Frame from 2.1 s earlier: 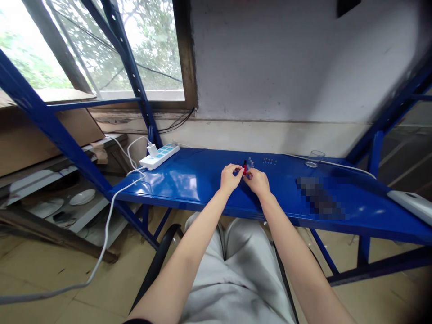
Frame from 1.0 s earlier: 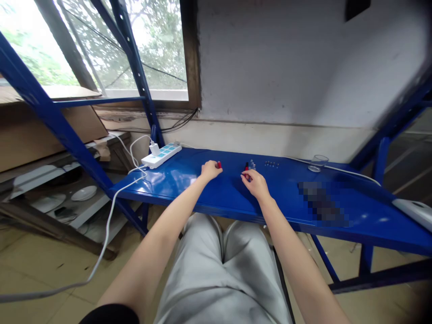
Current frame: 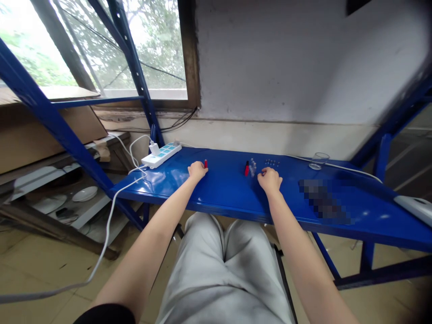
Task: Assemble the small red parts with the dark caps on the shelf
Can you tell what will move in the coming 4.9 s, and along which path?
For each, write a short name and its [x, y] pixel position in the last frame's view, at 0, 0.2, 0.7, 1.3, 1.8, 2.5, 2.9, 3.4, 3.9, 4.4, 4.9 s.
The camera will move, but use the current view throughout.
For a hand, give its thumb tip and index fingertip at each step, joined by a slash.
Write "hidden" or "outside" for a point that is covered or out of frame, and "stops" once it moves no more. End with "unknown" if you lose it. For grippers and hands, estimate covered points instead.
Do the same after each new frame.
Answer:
small red part: [246, 170] [246, 170] [246, 170] [244, 172] [243, 170] [243, 169] [243, 169] [243, 174] [242, 174] [217, 163] [212, 164]
left hand: [207, 169]/[204, 170] [209, 169]/[203, 166] [244, 172]/[248, 164] [241, 172]/[241, 172] [239, 171]/[239, 169] [239, 169]/[238, 169] [240, 169]/[241, 166] [244, 175]/[245, 173] [243, 174]/[242, 174] [220, 160]/[218, 159] [212, 160]/[212, 161]
right hand: [262, 174]/[261, 171] [259, 177]/[259, 176] [255, 177]/[255, 176] [252, 176]/[254, 176] [251, 176]/[251, 178] [250, 177]/[251, 179] [250, 177]/[251, 178] [248, 176]/[247, 177] [247, 178]/[246, 178] [244, 177]/[243, 178] [244, 177]/[243, 179]

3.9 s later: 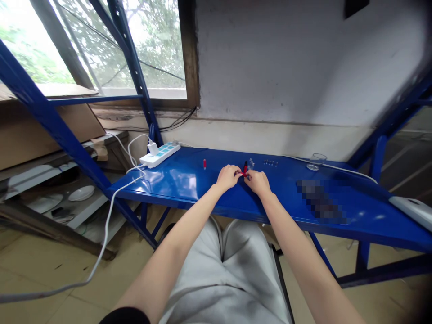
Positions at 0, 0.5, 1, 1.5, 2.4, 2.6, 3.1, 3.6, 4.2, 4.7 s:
small red part: [241, 174] [216, 163] [211, 164] stops
left hand: [241, 174]/[241, 174] [219, 160]/[217, 159] [211, 160]/[211, 161] [211, 161]/[210, 161] [224, 163]/[227, 155] [240, 173]/[246, 161] [242, 172]/[245, 169] [238, 171]/[240, 169] [238, 168]/[239, 168] [243, 174]/[243, 174]
right hand: [246, 178]/[245, 178] [243, 177]/[241, 178] [243, 177]/[242, 179] [243, 177]/[242, 179] [250, 175]/[250, 179] [253, 175]/[254, 176] [251, 173]/[253, 173] [251, 174]/[251, 175] [250, 176]/[251, 177] [247, 176]/[248, 177]

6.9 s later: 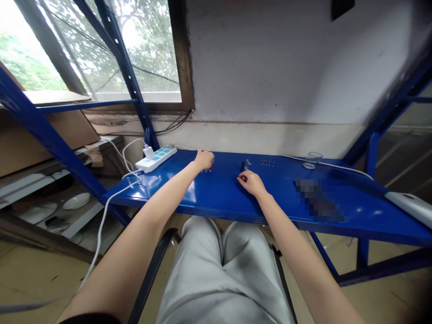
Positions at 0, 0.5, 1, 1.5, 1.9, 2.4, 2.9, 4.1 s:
small dark part: [242, 167] [242, 167] [242, 167] [242, 167] [242, 167] [242, 167] [241, 168] [228, 170]
small clear tube: hidden hidden hidden hidden hidden hidden [246, 168] [237, 168]
left hand: [207, 163]/[212, 164] [207, 163]/[210, 164] [208, 163]/[211, 164] [217, 160]/[219, 159] [237, 175]/[239, 165] [241, 172]/[244, 166] [239, 170]/[240, 170] [229, 170]/[229, 170]
right hand: [239, 178]/[239, 179] [240, 178]/[239, 179] [240, 178]/[239, 179] [242, 178]/[241, 179] [251, 177]/[248, 176] [246, 177]/[243, 174] [244, 176]/[243, 172] [239, 177]/[237, 176]

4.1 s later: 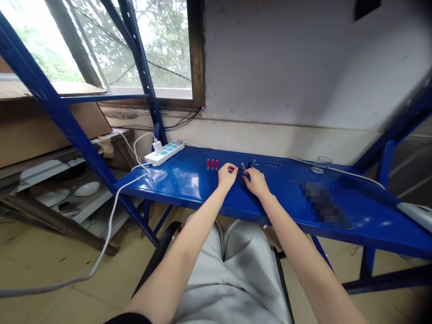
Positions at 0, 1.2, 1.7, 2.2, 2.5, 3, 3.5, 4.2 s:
small dark part: [236, 168] [238, 169] [242, 170] [243, 171] [243, 171] [243, 170] [243, 168] [246, 169]
left hand: [236, 169]/[236, 169] [235, 167]/[234, 168] [239, 171]/[239, 163] [240, 176]/[245, 163] [240, 176]/[247, 165] [237, 175]/[243, 164] [238, 171]/[241, 163] [243, 168]/[244, 168]
right hand: [245, 176]/[243, 175] [254, 167]/[253, 168] [246, 173]/[246, 170] [248, 175]/[246, 166] [249, 173]/[246, 166] [248, 175]/[245, 168] [248, 176]/[244, 172] [250, 175]/[248, 171]

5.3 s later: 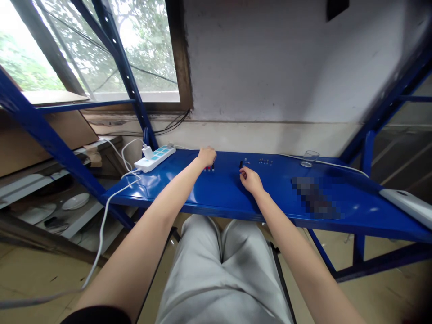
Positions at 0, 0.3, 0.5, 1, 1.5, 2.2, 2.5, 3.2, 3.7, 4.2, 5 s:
small dark part: [241, 165] [241, 165] [241, 165] [241, 165] [238, 165] [234, 166] [231, 168] [232, 170] [232, 169] [231, 169] [237, 170]
small clear tube: hidden hidden hidden hidden [247, 163] hidden hidden [241, 165] [240, 167] stops
left hand: [211, 160]/[213, 162] [211, 161]/[213, 162] [212, 161]/[214, 163] [227, 161]/[230, 157] [238, 170]/[243, 159] [232, 168]/[232, 167] [230, 170]/[230, 168] [231, 171]/[230, 170] [229, 171]/[228, 170] [226, 171]/[226, 170] [236, 170]/[235, 169]
right hand: [242, 175]/[239, 172] [242, 175]/[239, 172] [242, 175]/[239, 172] [248, 175]/[245, 173] [249, 175]/[246, 173] [241, 172]/[242, 168] [240, 171]/[241, 167] [244, 171]/[242, 170] [246, 165]/[245, 166] stops

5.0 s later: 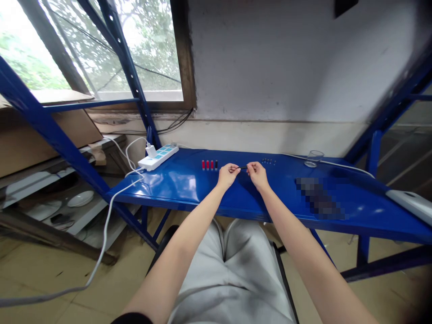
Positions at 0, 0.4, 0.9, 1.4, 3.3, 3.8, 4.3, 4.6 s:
small dark part: [240, 169] [237, 165] [222, 165] stops
left hand: [239, 170]/[239, 168] [234, 162]/[235, 160] [220, 160]/[223, 162] [219, 160]/[222, 162] unknown

